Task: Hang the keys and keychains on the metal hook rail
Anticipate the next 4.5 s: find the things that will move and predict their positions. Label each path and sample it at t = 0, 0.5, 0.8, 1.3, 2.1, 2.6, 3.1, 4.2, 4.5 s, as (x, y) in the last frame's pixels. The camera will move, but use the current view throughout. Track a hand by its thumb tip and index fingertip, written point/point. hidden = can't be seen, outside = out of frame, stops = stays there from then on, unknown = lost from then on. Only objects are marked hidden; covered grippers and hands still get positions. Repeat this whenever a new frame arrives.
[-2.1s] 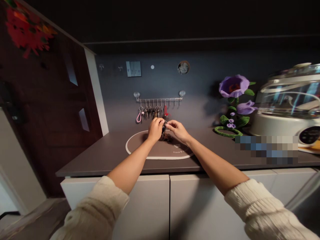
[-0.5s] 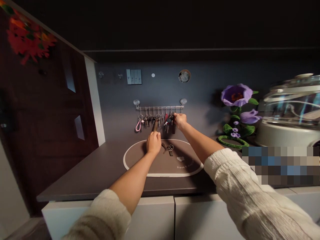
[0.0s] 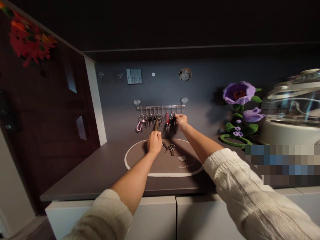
dark key bunch with small metal tag: (171, 149) (171, 149) (171, 149) (171, 149) (171, 145) (172, 144) (171, 139) (182, 119) (179, 119)
left hand: (159, 132)/(161, 136) (158, 132)/(160, 136) (159, 134)/(160, 138) (163, 140)/(165, 141) (168, 137)/(169, 137) (169, 133)/(170, 136) (169, 132)/(170, 135) (165, 136)/(166, 140) (165, 135)/(166, 140)
right hand: (174, 113)/(174, 117) (177, 116)/(177, 115) (174, 128)/(174, 127) (172, 147)/(174, 147) (172, 136)/(172, 136) (173, 131)/(173, 132) (172, 133)/(173, 133) (183, 113)/(182, 113) (179, 111)/(179, 112)

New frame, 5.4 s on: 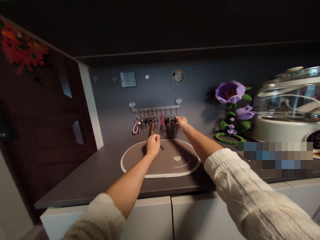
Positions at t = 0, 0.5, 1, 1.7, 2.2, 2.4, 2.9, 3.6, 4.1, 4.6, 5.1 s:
key with red tag: (162, 147) (162, 147) (162, 147) (156, 146) (158, 145) (158, 145) (156, 143) (156, 141) (157, 141) (162, 137) (175, 125)
left hand: (158, 135)/(160, 140) (157, 134)/(159, 139) (152, 136)/(154, 139) (154, 142)/(156, 142) (157, 144)/(157, 144) (157, 144)/(157, 144) (152, 137)/(155, 139) (155, 133)/(157, 134) (157, 133)/(158, 134) (158, 134)/(158, 135) (162, 139)/(161, 143)
right hand: (174, 118)/(174, 118) (180, 117)/(178, 115) (168, 129)/(168, 127) (158, 147)/(160, 145) (162, 145)/(159, 145) (161, 145)/(159, 145) (159, 143)/(157, 143) (160, 139)/(158, 137) (160, 136)/(160, 136) (163, 134)/(164, 134) (176, 119)/(177, 122)

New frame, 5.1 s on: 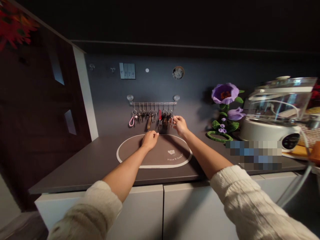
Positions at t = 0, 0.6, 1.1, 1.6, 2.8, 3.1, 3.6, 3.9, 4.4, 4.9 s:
pink loop keychain with keys: (133, 120) (133, 120) (133, 120) (133, 120) (133, 120) (133, 120) (133, 117) (140, 119) (146, 117) (147, 110)
black fob keys with dark brown leather tag: (165, 121) (165, 121) (165, 121) (165, 121) (165, 121) (165, 121) (165, 121) (165, 120) (161, 121) (163, 113)
dark key bunch with small metal tag: (170, 119) (170, 119) (170, 119) (170, 119) (170, 119) (170, 119) (170, 119) (168, 116) (168, 115) (167, 108)
key with red tag: (173, 121) (175, 112) (176, 115) (175, 116) (175, 116) (175, 116) (175, 115) (172, 114) (172, 114) (175, 105)
tan strap keychain with keys: (149, 122) (149, 122) (149, 122) (149, 122) (149, 122) (149, 122) (149, 122) (149, 122) (152, 122) (154, 117)
left hand: (158, 133)/(157, 138) (158, 134)/(157, 139) (158, 134)/(157, 138) (156, 136)/(156, 137) (142, 158)/(128, 131) (139, 144)/(127, 127) (140, 119)/(130, 113) (146, 115)/(141, 115) (149, 111)/(147, 113) (145, 105)/(147, 105)
right hand: (173, 116)/(174, 118) (176, 109)/(176, 109) (176, 112)/(175, 112) unknown

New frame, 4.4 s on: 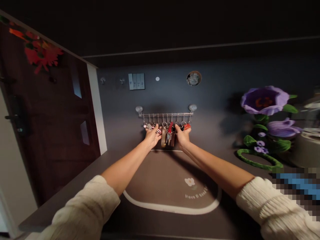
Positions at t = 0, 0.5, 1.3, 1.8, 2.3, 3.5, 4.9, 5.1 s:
pink loop keychain with keys: (156, 131) (157, 123) (154, 127) (152, 149) (153, 164) stops
black fob keys with dark brown leather tag: (174, 137) (176, 126) (182, 139) (176, 153) (193, 174) stops
dark key bunch with small metal tag: (182, 129) (181, 121) (179, 131) (175, 147) (177, 165) (177, 165) hidden hidden
key with red tag: (187, 127) (191, 117) (184, 121) (173, 144) (171, 159) hidden hidden hidden
tan strap keychain with keys: (163, 137) (165, 131) (150, 138) (148, 161) (142, 183) stops
red strap keychain with keys: (170, 131) (174, 130) (173, 130) (173, 130) (173, 130) (171, 153) (168, 166) (168, 166)
black-headed keys on ring: (151, 130) (151, 130) (151, 130) (151, 130) (154, 128) (155, 172) stops
left hand: (159, 123)/(157, 126) (155, 117)/(157, 117) (155, 118)/(154, 118) (159, 149)/(158, 144) (157, 131)/(151, 128) (159, 154)/(157, 154) (137, 147)/(132, 170) (142, 144)/(135, 163)
right hand: (176, 124)/(183, 126) (183, 114)/(188, 116) (175, 124)/(181, 122) (172, 156)/(173, 149) (170, 133)/(177, 129) (167, 154)/(169, 153) (183, 147)/(190, 170) (177, 144)/(180, 165)

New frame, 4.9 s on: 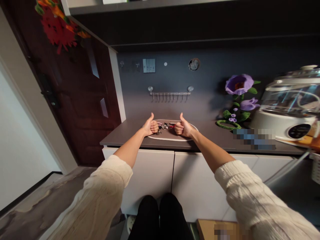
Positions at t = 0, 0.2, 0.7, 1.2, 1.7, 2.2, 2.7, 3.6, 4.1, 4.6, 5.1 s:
pink loop keychain with keys: (161, 126) (161, 126) (161, 126) (161, 126) (164, 127) (163, 125) (160, 122) (156, 120) (159, 119) (159, 120) (160, 117)
left hand: (153, 112)/(150, 125) (156, 111)/(152, 121) (159, 115)/(160, 117) (163, 123)/(164, 124) (163, 125)/(164, 127) (162, 122)/(162, 124) (160, 119)/(161, 120) (157, 111)/(158, 112) (158, 110)/(159, 111) stops
right hand: (181, 113)/(183, 125) (177, 111)/(178, 123) (167, 111)/(168, 113) (169, 116)/(167, 116) (169, 118)/(167, 117) (168, 118)/(166, 118) (168, 118)/(166, 118) (166, 117)/(164, 117) (164, 113)/(162, 113) (163, 113)/(163, 114) (163, 110)/(164, 111)

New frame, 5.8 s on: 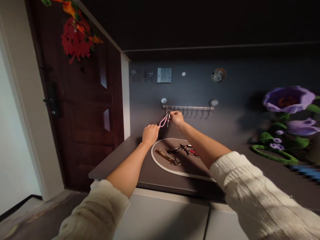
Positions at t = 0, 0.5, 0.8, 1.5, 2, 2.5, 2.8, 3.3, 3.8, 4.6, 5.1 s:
black-headed keys on ring: (174, 151) (174, 151) (174, 151) (174, 151) (175, 150) (173, 149) (173, 148) (174, 147) (176, 146) (173, 119) (172, 118)
left hand: (159, 127)/(157, 130) (160, 126)/(158, 130) (161, 126)/(158, 130) (171, 141)/(171, 142) (170, 149)/(171, 150) (170, 144)/(170, 145) (170, 142)/(170, 143) (171, 140)/(170, 141) (171, 139)/(171, 140) (169, 138)/(169, 140) (168, 138)/(168, 140)
right hand: (171, 113)/(170, 114) (168, 115)/(166, 115) (168, 115)/(166, 117) (177, 133)/(175, 132) (178, 145)/(175, 145) (177, 146)/(173, 147) (176, 146)/(173, 146) (174, 142)/(174, 143) (177, 141)/(176, 142) (175, 115)/(173, 117) (173, 113)/(172, 114)

